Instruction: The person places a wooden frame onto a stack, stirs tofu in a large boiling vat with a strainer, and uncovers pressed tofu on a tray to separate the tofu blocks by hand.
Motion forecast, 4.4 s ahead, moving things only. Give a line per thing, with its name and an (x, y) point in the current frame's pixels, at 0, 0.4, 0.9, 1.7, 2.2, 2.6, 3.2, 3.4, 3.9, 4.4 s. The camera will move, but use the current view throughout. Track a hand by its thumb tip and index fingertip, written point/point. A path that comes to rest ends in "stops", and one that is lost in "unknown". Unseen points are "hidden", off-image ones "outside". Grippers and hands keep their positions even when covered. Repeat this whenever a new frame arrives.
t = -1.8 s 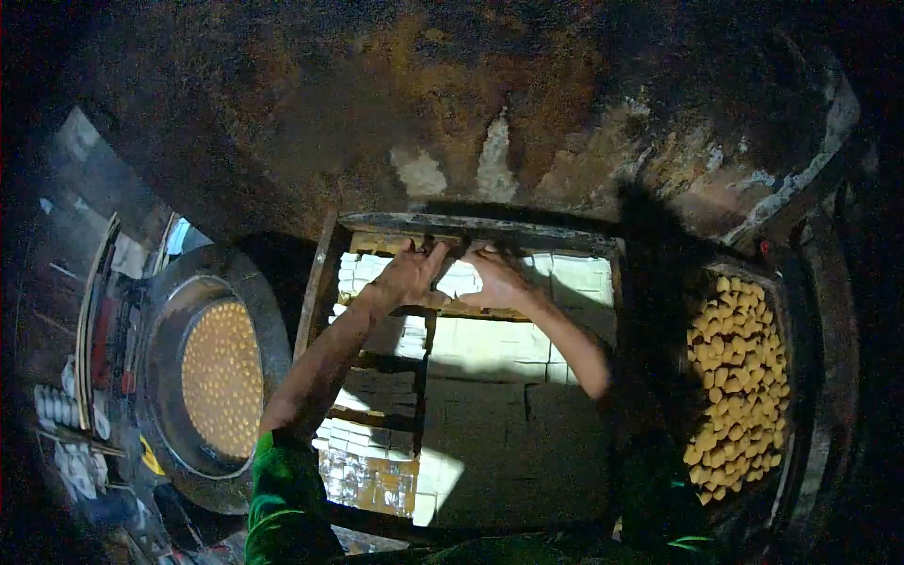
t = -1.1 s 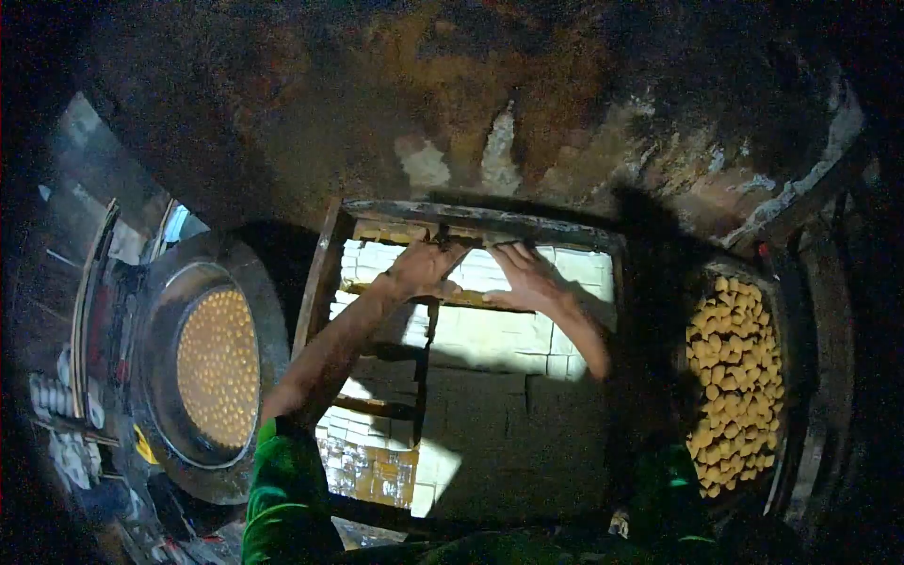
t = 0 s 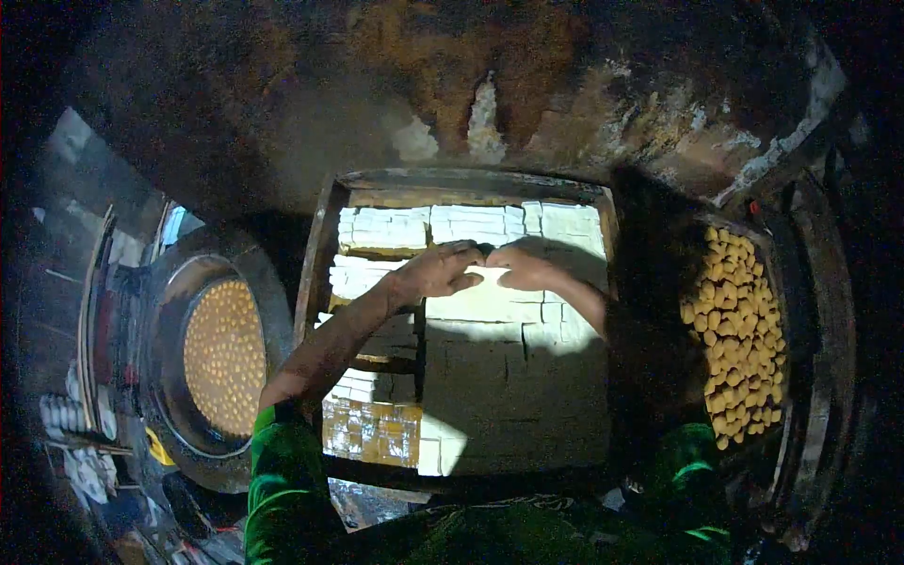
bunch of white tofu blocks: (482, 280) (481, 279) (478, 288) (473, 299) (473, 306) (473, 315) (474, 311) (474, 335) (475, 344) (475, 347)
left hand: (480, 280)/(482, 262) (488, 282)/(479, 256) (465, 281)/(467, 269) (456, 308)/(464, 282) (458, 309)/(466, 284) (461, 323)/(472, 293) (473, 316)/(465, 292) (473, 340)/(465, 319) (472, 361)/(469, 316) (478, 370)/(466, 315)
right hand: (504, 283)/(492, 269) (504, 286)/(490, 263) (497, 293)/(491, 269) (488, 313)/(483, 284) (481, 314)/(484, 296) (477, 337)/(480, 295) (478, 326)/(480, 296) (477, 346)/(482, 323) (479, 365)/(478, 320) (482, 378)/(475, 327)

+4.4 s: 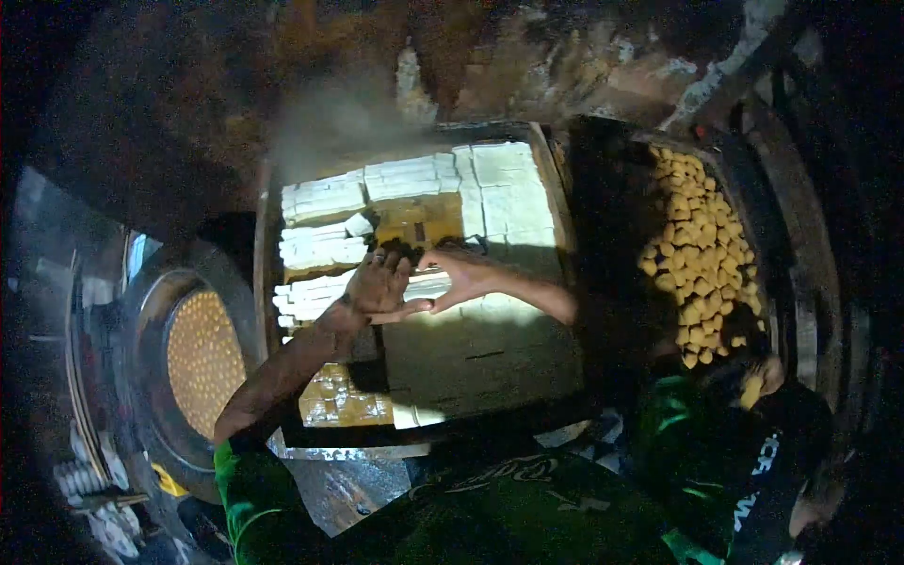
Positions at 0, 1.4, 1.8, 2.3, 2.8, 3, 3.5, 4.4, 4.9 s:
bunch of white tofu blocks: (422, 287) (423, 285) (423, 286) (425, 292) (425, 290) (425, 290) (427, 293) (413, 223) (412, 223)
left hand: (429, 308)/(409, 258) (425, 311)/(408, 257) (432, 312)/(417, 254) (431, 318)/(415, 258) (430, 314)/(412, 256) (430, 321)/(415, 261) (424, 309)/(420, 260) (411, 244)/(400, 198) (405, 248)/(396, 205)
right hand: (434, 315)/(420, 268) (434, 317)/(414, 252) (437, 315)/(420, 243) (437, 322)/(421, 247) (436, 323)/(422, 249) (436, 323)/(421, 248) (451, 298)/(431, 259) (423, 249)/(418, 197) (416, 241)/(414, 199)

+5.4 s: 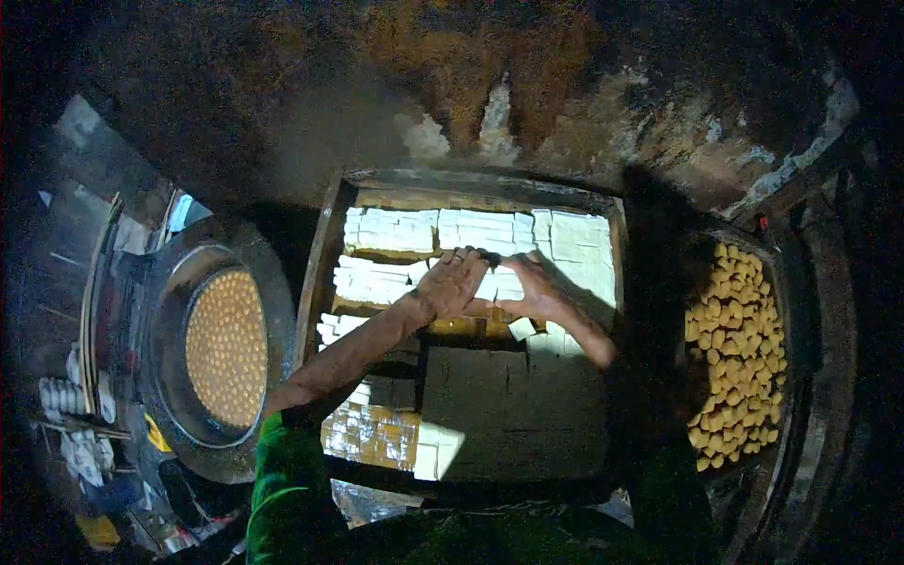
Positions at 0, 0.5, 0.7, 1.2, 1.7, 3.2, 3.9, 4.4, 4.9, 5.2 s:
left hand: (485, 303)/(483, 258) (488, 303)/(481, 259) (503, 315)/(493, 257) (505, 306)/(501, 263) (466, 292)/(483, 239) (454, 307)/(457, 257) (466, 369)/(468, 349) (474, 377)/(474, 353) (483, 381)/(484, 356) (484, 384)/(479, 364)
right hand: (494, 307)/(501, 264) (497, 308)/(506, 259) (515, 311)/(519, 253) (520, 301)/(522, 264) (528, 346)/(514, 332) (490, 313)/(492, 258) (498, 372)/(501, 345) (505, 375)/(496, 353) (503, 374)/(502, 359) (502, 387)/(498, 367)

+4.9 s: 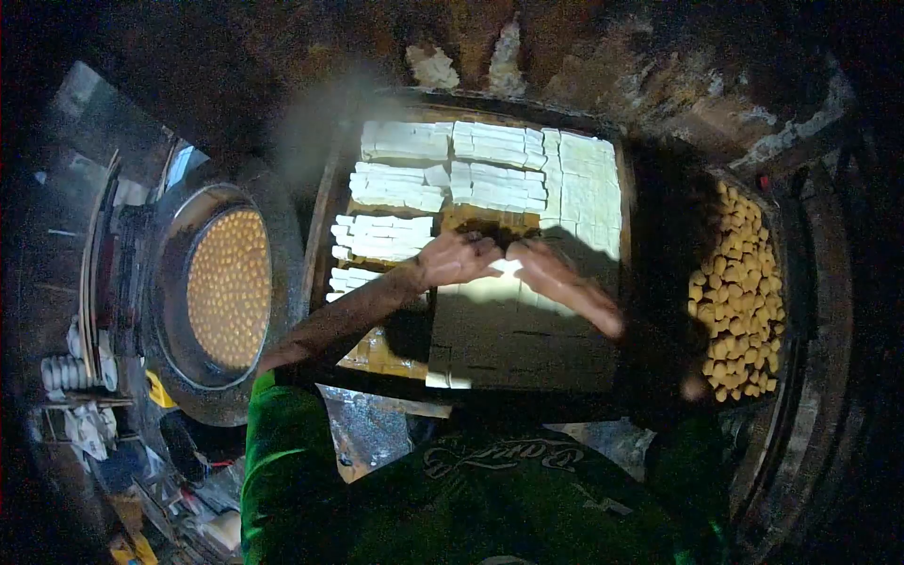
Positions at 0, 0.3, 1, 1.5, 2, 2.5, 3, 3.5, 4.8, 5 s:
bunch of white tofu blocks: (501, 268) (498, 281) (487, 284) (488, 282) (495, 285) (497, 297) (492, 306) stops
left hand: (498, 276)/(500, 251) (499, 277)/(494, 260) (475, 276)/(479, 259) (477, 285)/(480, 268) (495, 288)/(487, 264) (498, 309)/(489, 275) (492, 303)/(490, 277) (503, 314)/(484, 287) (494, 331)/(498, 285) (494, 327)/(493, 284)
right hand: (517, 273)/(516, 258) (516, 286)/(511, 267) (506, 277)/(502, 250) (498, 288)/(497, 266) (500, 297)/(499, 272) (502, 305)/(502, 278) (497, 304)/(505, 277) (493, 320)/(494, 295) (505, 327)/(496, 291) (502, 324)/(494, 291)

